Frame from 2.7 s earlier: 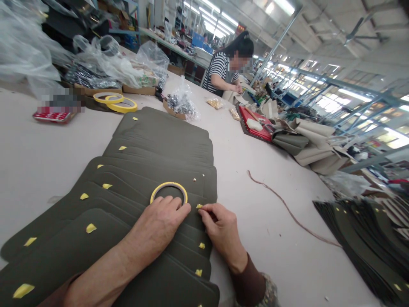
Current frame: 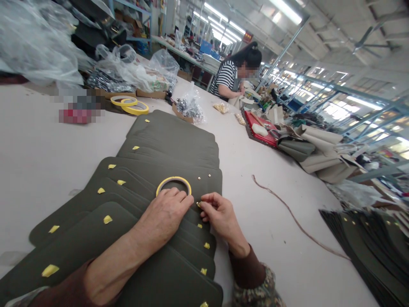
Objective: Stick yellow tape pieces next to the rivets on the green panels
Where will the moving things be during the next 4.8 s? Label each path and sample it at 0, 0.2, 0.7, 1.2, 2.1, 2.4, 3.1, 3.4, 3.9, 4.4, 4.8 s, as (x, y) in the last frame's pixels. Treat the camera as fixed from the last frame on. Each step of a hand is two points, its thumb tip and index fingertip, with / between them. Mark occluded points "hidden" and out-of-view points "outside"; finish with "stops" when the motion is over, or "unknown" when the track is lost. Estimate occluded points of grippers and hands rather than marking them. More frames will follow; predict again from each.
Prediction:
yellow tape roll: (174, 190) (174, 190) (173, 190) (173, 191) (178, 192) (177, 186) (173, 177) (172, 181) (173, 178) (182, 185) (182, 183)
left hand: (186, 206)/(187, 210) (186, 205)/(187, 210) (187, 205)/(188, 209) (184, 205)/(186, 210) (189, 204)/(194, 200) (192, 196)/(191, 205) (184, 192)/(186, 195) (182, 195)/(186, 199) (187, 191)/(188, 194) (193, 196)/(201, 183) (193, 195)/(197, 196)
right hand: (200, 203)/(200, 201) (199, 202)/(199, 201) (202, 200)/(202, 202) (198, 203)/(195, 206) (200, 206)/(193, 208) (200, 198)/(198, 200) (201, 189)/(196, 192) (202, 188)/(202, 185) (198, 192)/(197, 197) (204, 194)/(200, 189) (204, 198)/(199, 200)

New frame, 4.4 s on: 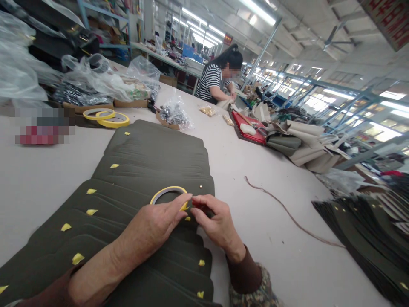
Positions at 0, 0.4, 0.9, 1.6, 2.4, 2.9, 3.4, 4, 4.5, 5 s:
yellow tape roll: (169, 201) (171, 199) (162, 194) (163, 197) (177, 202) (180, 202) (176, 201) (169, 195) (168, 196) (169, 192)
left hand: (183, 212)/(191, 197) (182, 211)/(188, 211) (178, 208)/(180, 209) (179, 213)/(183, 209) (187, 222)/(196, 220) (192, 214)/(200, 203) (188, 212)/(191, 215) (178, 210)/(183, 213) (177, 210)/(182, 214) (179, 205)/(186, 204)
right hand: (194, 209)/(190, 203) (195, 212)/(190, 216) (208, 209)/(207, 212) (205, 211)/(204, 202) (199, 222)/(193, 227) (203, 211)/(198, 204) (202, 213)/(194, 217) (201, 199)/(200, 202) (204, 200)/(203, 199) (199, 209)/(196, 212)

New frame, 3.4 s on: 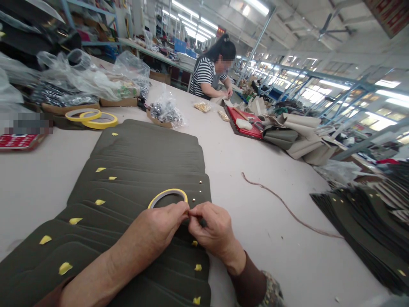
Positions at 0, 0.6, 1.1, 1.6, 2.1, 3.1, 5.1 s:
yellow tape roll: (168, 204) (161, 197) (160, 198) (161, 194) (168, 199) hidden (179, 192)
left hand: (181, 214)/(185, 217) (171, 213)/(177, 215) (170, 213)/(176, 216) (171, 207)/(179, 205) (178, 213)/(188, 205) unknown
right hand: (195, 215)/(187, 219) (195, 199)/(194, 203) (199, 200)/(198, 200) (194, 210)/(191, 213) (204, 192)/(202, 189) (199, 203)/(198, 205) (204, 206)/(199, 201)

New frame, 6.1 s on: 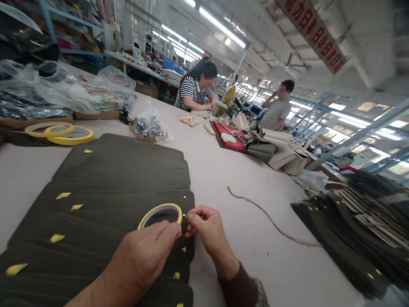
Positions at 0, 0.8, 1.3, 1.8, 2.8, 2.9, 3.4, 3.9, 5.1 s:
yellow tape roll: (151, 217) (145, 212) (144, 205) (155, 218) (150, 215) (150, 215) (150, 215) hidden (148, 212)
right hand: (187, 219)/(187, 221) (187, 216)/(187, 212) (188, 210)/(182, 209) (180, 226)/(175, 222) (187, 231)/(186, 234) (187, 231)/(184, 235) (190, 232)/(188, 235) (181, 240)/(180, 249) (184, 215)/(183, 218)

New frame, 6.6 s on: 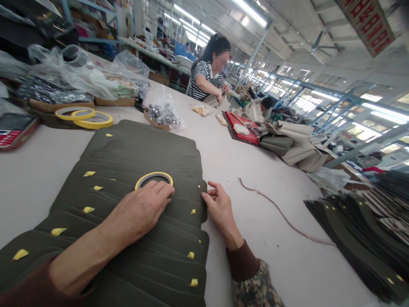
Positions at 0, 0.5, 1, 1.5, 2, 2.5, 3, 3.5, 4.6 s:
yellow tape roll: (154, 185) (145, 189) (143, 196) (134, 203) (156, 201) (155, 203) (150, 199) (137, 188) (160, 196)
dark green riveted panel: (144, 181) (125, 195) (136, 198) (123, 200) (126, 200) stops
left hand: (168, 199)/(171, 199) (165, 201)/(162, 206) (157, 212)/(162, 213) (156, 214)/(159, 216) (170, 215)/(179, 201) (171, 211)/(171, 219) (164, 213)/(169, 215) (154, 197)/(160, 197) (172, 211)/(179, 201)
right hand: (204, 194)/(206, 184) (197, 192)/(195, 191) (200, 192)/(199, 196) (188, 196)/(188, 199) (182, 214)/(176, 210) (183, 211)/(179, 215) (182, 223)/(180, 228) (185, 220)/(184, 221) (183, 210)/(175, 212)

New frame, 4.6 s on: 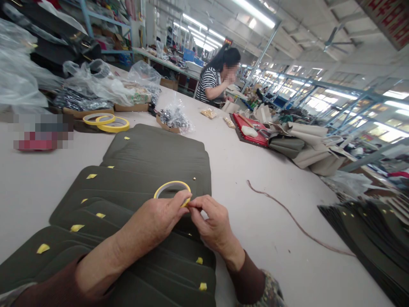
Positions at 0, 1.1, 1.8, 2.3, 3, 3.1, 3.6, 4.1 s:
yellow tape roll: (173, 194) (156, 184) (156, 184) (168, 192) (158, 197) (158, 191) (158, 195) (157, 196)
left hand: (184, 208)/(189, 199) (169, 195)/(173, 196) (168, 195)/(173, 196) (179, 204)/(187, 195) (173, 204)/(174, 208) (171, 206)/(172, 209) (172, 209)/(174, 214) (171, 209)/(174, 215)
right hand: (194, 208)/(187, 209) (191, 203)/(188, 207) (190, 216)/(188, 222) (189, 204)/(181, 203) (189, 197)/(189, 200) (189, 198)/(188, 201) (188, 212)/(186, 216) (187, 213)/(185, 209)

